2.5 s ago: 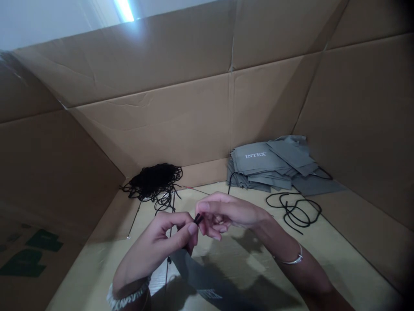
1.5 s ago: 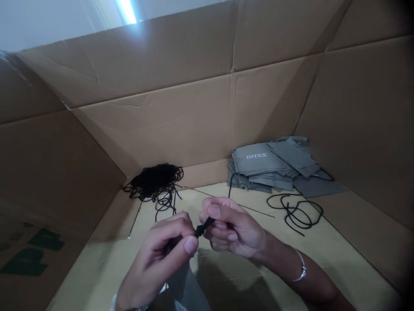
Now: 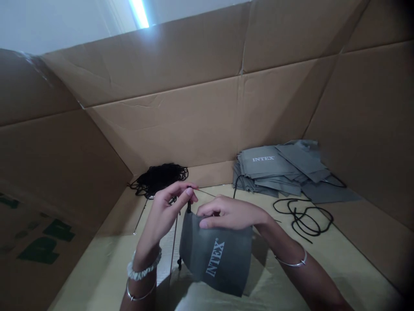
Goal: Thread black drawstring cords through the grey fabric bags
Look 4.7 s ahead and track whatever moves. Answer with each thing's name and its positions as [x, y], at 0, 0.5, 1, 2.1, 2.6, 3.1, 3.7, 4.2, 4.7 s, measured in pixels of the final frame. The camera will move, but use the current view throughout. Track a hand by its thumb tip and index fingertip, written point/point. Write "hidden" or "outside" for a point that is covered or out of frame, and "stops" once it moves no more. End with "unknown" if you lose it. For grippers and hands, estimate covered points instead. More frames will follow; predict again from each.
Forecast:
grey INTEX bag with drawstring: [217, 255] [210, 242] [209, 184] [202, 180] [202, 180] [202, 181] [192, 209] [207, 221] [212, 225]
left hand: [193, 190]/[197, 189] [177, 179]/[193, 179] [163, 177]/[174, 179] [152, 176]/[157, 166] [154, 174]/[159, 168] [161, 173]/[162, 170] [187, 185]/[190, 184] [179, 186]/[186, 180] [186, 194]/[186, 192]
right hand: [200, 227]/[215, 226] [202, 212]/[199, 215] [223, 164]/[219, 157] [221, 162]/[220, 154] [221, 162]/[220, 155] [220, 163]/[219, 155] [195, 196]/[194, 194] [198, 197]/[207, 205] [206, 199]/[201, 198]

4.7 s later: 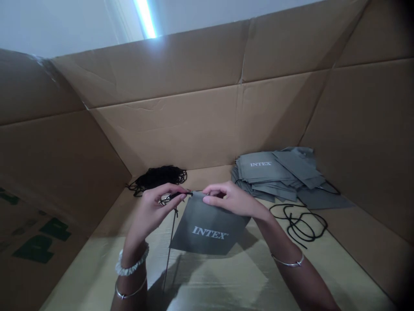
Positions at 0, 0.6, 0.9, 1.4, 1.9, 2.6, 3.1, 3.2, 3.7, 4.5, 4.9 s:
grey INTEX bag with drawstring: [209, 226] [206, 218] [206, 250] [214, 260] [229, 258] [216, 260] [225, 288] [220, 286] [204, 278] [204, 277] [195, 277]
left hand: [185, 195]/[185, 193] [178, 191]/[173, 189] [196, 202]/[193, 203] [189, 200]/[193, 200] [188, 196]/[187, 202] [192, 201]/[187, 222] [192, 208]/[182, 234] [192, 209]/[182, 234] [183, 198]/[184, 225] [186, 203]/[185, 230] [183, 202]/[183, 225]
right hand: [204, 200]/[199, 200] [219, 199]/[210, 193] [196, 206]/[188, 214] [193, 197]/[189, 210] [191, 205]/[195, 218] [192, 221]/[196, 230] [189, 245]/[205, 251] [192, 238]/[204, 250] [190, 228]/[194, 238] [192, 206]/[190, 227] [191, 208]/[189, 236]

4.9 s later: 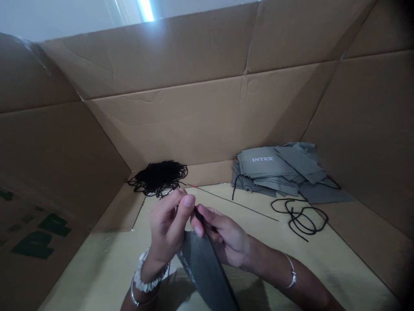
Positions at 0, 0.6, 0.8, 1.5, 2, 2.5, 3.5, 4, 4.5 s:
grey INTEX bag with drawstring: [207, 275] [204, 270] [195, 265] [174, 179] [183, 194] [214, 184] [176, 199] [144, 222] [117, 242]
left hand: [190, 197]/[191, 220] [193, 205]/[188, 232] [190, 200]/[182, 226] [157, 173]/[164, 194] [132, 170]/[143, 187] [134, 165]/[147, 165] [151, 189]/[148, 188] unknown
right hand: [200, 202]/[197, 232] [200, 209]/[192, 253] [200, 212]/[199, 249] [194, 202]/[190, 196] [195, 199]/[194, 196] [236, 161]/[236, 160] [243, 174]/[233, 160] [264, 178]/[259, 174] [269, 170]/[266, 169]

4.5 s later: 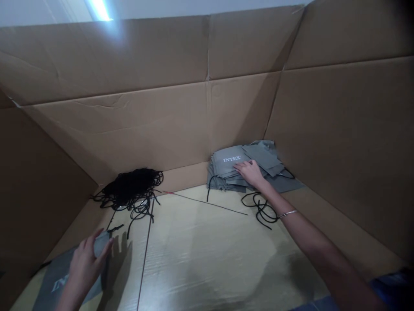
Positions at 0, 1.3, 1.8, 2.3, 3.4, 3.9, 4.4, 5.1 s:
grey INTEX bag with drawstring: [68, 276] [61, 287] stops
plain grey fabric bag: hidden [221, 158] [242, 147] [188, 182] [173, 226] stops
grey INTEX bag without cord: [232, 161] [190, 247] [215, 196] [230, 164] stops
black drawstring cord: [263, 208] [263, 208] [263, 208] [263, 208] [193, 224] [178, 226] [180, 202] [155, 241]
left hand: [115, 237]/[108, 231] [194, 211]/[189, 216] unknown
right hand: [238, 169]/[235, 168] [243, 157]/[243, 157] [260, 149]/[257, 149] [212, 175]/[207, 179] [197, 224]/[197, 227] [194, 229]/[190, 230] unknown

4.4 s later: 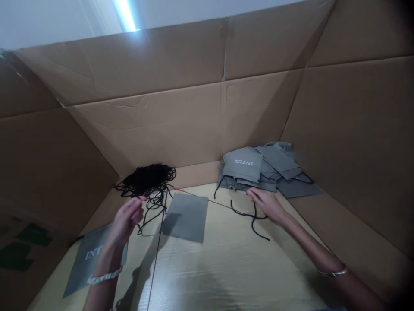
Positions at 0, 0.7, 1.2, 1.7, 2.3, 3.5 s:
black drawstring cord: [194, 194] [173, 224] [153, 209] [136, 216] [142, 214] [139, 215]
long threading needle with red tip: [217, 203] [217, 203] [217, 203] [187, 196] [174, 151] [125, 187]
left hand: [142, 200]/[146, 201] [179, 186]/[183, 182] [147, 180]/[148, 175] [137, 183]/[137, 177] [138, 177]/[141, 174] [140, 180]/[135, 167]

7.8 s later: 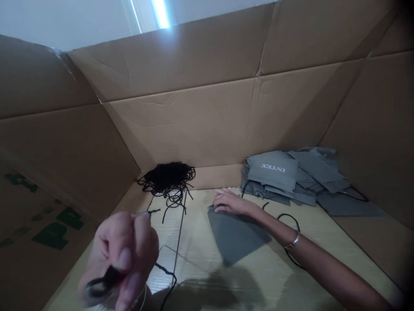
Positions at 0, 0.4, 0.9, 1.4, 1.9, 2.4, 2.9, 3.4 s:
plain grey fabric bag: [237, 233] [211, 241] [274, 286] [280, 293] [257, 282] [272, 293] [272, 293] [268, 293]
black drawstring cord: [168, 278] [169, 284] [185, 251] [180, 269] [145, 254] [144, 255] stops
long threading needle with red tip: [107, 281] [131, 245] [141, 252] [136, 256] [135, 251] [137, 252] stops
left hand: [105, 279]/[123, 264] [198, 214]/[203, 212] [211, 235]/[219, 236] [212, 248]/[222, 252] [212, 248]/[221, 252] [211, 251]/[220, 254] [214, 248]/[222, 254] [215, 246]/[218, 254]
right hand: [214, 212]/[217, 212] [225, 201]/[221, 203] [240, 232]/[231, 228] [240, 246]/[232, 241] [236, 237]/[233, 242] [233, 238]/[235, 245] [232, 237]/[236, 246] [227, 238]/[230, 245]

